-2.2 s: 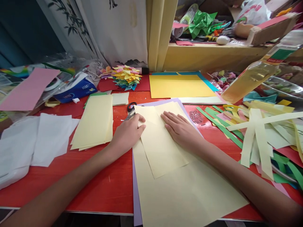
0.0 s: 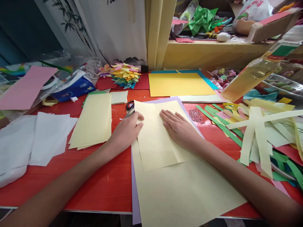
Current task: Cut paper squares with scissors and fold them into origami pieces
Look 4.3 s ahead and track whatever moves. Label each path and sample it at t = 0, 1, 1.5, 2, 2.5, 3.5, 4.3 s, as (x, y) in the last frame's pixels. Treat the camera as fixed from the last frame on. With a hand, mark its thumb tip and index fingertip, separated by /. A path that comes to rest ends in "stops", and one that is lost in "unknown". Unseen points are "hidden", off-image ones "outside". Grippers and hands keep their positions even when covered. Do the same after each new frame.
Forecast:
pale yellow paper piece: (153, 135) (155, 138) (151, 132) (152, 134) (153, 134) (150, 128) (148, 126)
pale yellow paper piece: (176, 134) (176, 130) (176, 128) (176, 128) (177, 128) (172, 121) (169, 117)
left hand: (142, 122)/(143, 122) (143, 126)/(144, 128) (142, 124)/(141, 122) (143, 127)/(142, 128) (144, 129)/(142, 131) (144, 127)/(143, 126) (142, 124)/(141, 125)

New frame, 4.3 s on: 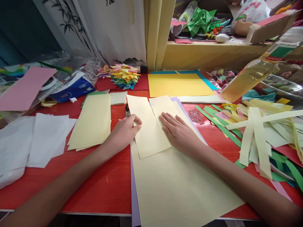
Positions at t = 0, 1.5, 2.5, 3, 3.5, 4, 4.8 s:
pale yellow paper piece: (147, 127) (146, 129) (145, 130) (146, 135) (132, 135) (145, 139) (148, 152)
pale yellow paper piece: (168, 118) hidden hidden hidden (173, 118) (173, 115) (169, 103)
left hand: (141, 125)/(140, 126) (140, 128)/(140, 131) (135, 128)/(135, 131) (132, 133)/(134, 137) (129, 125)/(130, 126) (133, 135)/(137, 140) (135, 108)/(135, 112)

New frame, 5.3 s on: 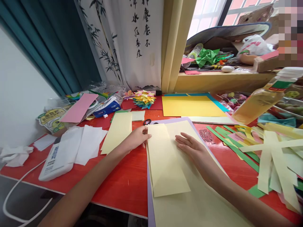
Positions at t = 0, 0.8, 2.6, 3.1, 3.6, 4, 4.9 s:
pale yellow paper piece: (166, 159) (170, 156) (115, 132) (116, 131) hidden hidden hidden
stack of pale yellow paper strips: (118, 131) (118, 131) (118, 131) (118, 136) (117, 132) (116, 131) (104, 120)
left hand: (153, 134)/(151, 135) (156, 134)/(156, 129) (113, 123)/(113, 124) stops
right hand: (181, 143)/(180, 132) (176, 144)/(181, 129) (125, 121)/(126, 119) (127, 118)/(126, 117) (125, 125)/(124, 122) (130, 151)/(117, 137) (127, 115)/(112, 115)

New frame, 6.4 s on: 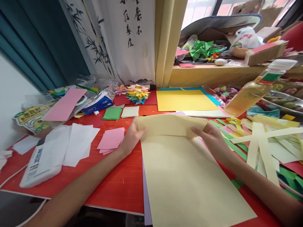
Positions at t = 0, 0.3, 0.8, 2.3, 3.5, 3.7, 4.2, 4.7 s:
stack of pale yellow paper strips: (169, 125) (170, 127) (171, 129) (170, 127) (174, 129) stops
left hand: (149, 127)/(146, 119) (147, 129)/(145, 118) (148, 132)/(149, 122) (150, 132)/(153, 128) (152, 135)/(155, 127) stops
right hand: (194, 127)/(190, 122) (194, 127)/(192, 120) (194, 128)/(192, 119) (189, 133)/(184, 128) (194, 134)/(187, 129) stops

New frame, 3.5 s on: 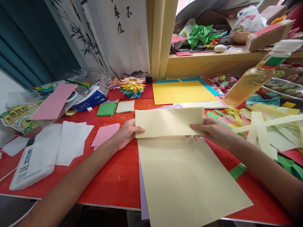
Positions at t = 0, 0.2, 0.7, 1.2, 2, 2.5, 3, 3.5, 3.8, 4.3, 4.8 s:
stack of pale yellow paper strips: (169, 122) (170, 123) (170, 122) (169, 124) (170, 121) (170, 125) (169, 129) stops
left hand: (147, 130)/(150, 121) (149, 131)/(151, 120) (148, 128)/(149, 121) (149, 129)/(151, 123) (147, 126)/(146, 127) (120, 97)/(120, 96) (119, 99)/(117, 95) (118, 98)/(115, 95) (119, 98)/(115, 95) (119, 99)/(115, 96) (119, 97)/(114, 98)
right hand: (190, 126)/(183, 122) (190, 126)/(183, 122) (191, 125)/(185, 121) (189, 126)/(184, 123) (190, 125)/(192, 125) (189, 127)/(189, 126) (189, 130)/(188, 130) (187, 127)/(187, 131) (185, 128)/(185, 129) stops

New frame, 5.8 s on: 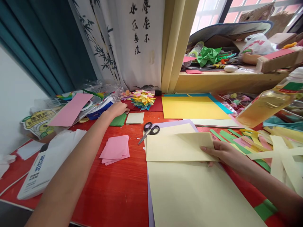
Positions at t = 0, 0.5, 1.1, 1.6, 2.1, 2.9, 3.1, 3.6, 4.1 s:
stack of pale yellow paper strips: (180, 147) (180, 147) (180, 147) (181, 147) (183, 140) (184, 141) (184, 141) (184, 140) (184, 143)
red paper square: (127, 111) (127, 111) (168, 132) (165, 149) (168, 142) (169, 144) (169, 145) (169, 145) (170, 152)
right hand: (200, 148)/(200, 148) (200, 149)/(199, 148) (200, 148)/(196, 146) (201, 148)/(196, 146) (207, 142)/(200, 138) (205, 143)/(196, 140) (205, 144)/(195, 141) (204, 144)/(197, 143) (205, 146)/(203, 151)

